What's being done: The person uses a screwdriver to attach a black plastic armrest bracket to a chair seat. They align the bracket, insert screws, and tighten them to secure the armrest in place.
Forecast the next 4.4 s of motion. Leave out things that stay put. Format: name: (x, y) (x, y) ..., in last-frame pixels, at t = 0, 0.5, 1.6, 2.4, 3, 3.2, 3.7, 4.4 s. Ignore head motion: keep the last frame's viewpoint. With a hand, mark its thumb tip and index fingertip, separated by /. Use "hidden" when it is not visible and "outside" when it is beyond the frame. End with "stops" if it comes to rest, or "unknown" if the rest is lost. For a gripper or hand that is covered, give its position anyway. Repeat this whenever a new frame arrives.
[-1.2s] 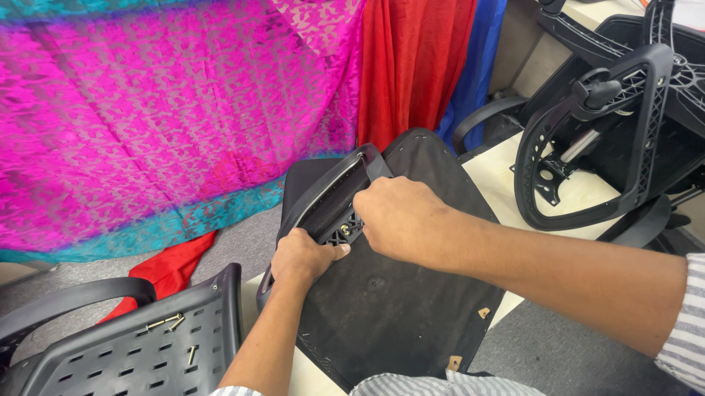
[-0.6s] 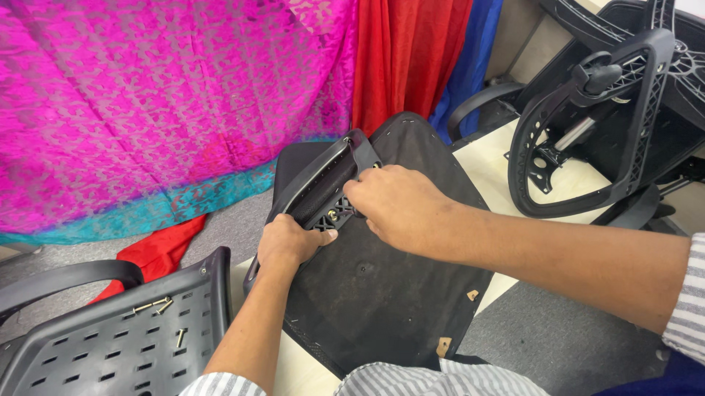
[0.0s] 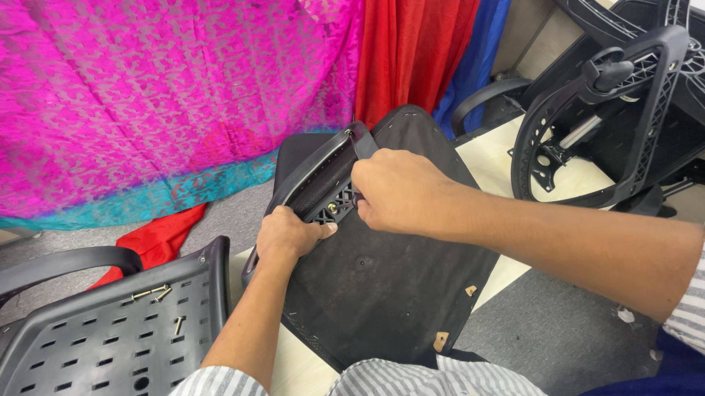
screwdriver with dark red handle: (357, 198) (359, 202) (366, 206) (366, 204) (372, 198) (365, 200) stops
right hand: (365, 205)/(376, 197) (392, 211)/(373, 205) (379, 205)/(390, 187) (374, 187)/(388, 168) (370, 205)/(373, 177) (377, 186)/(386, 174) (361, 205)/(359, 171) (368, 212)/(369, 168)

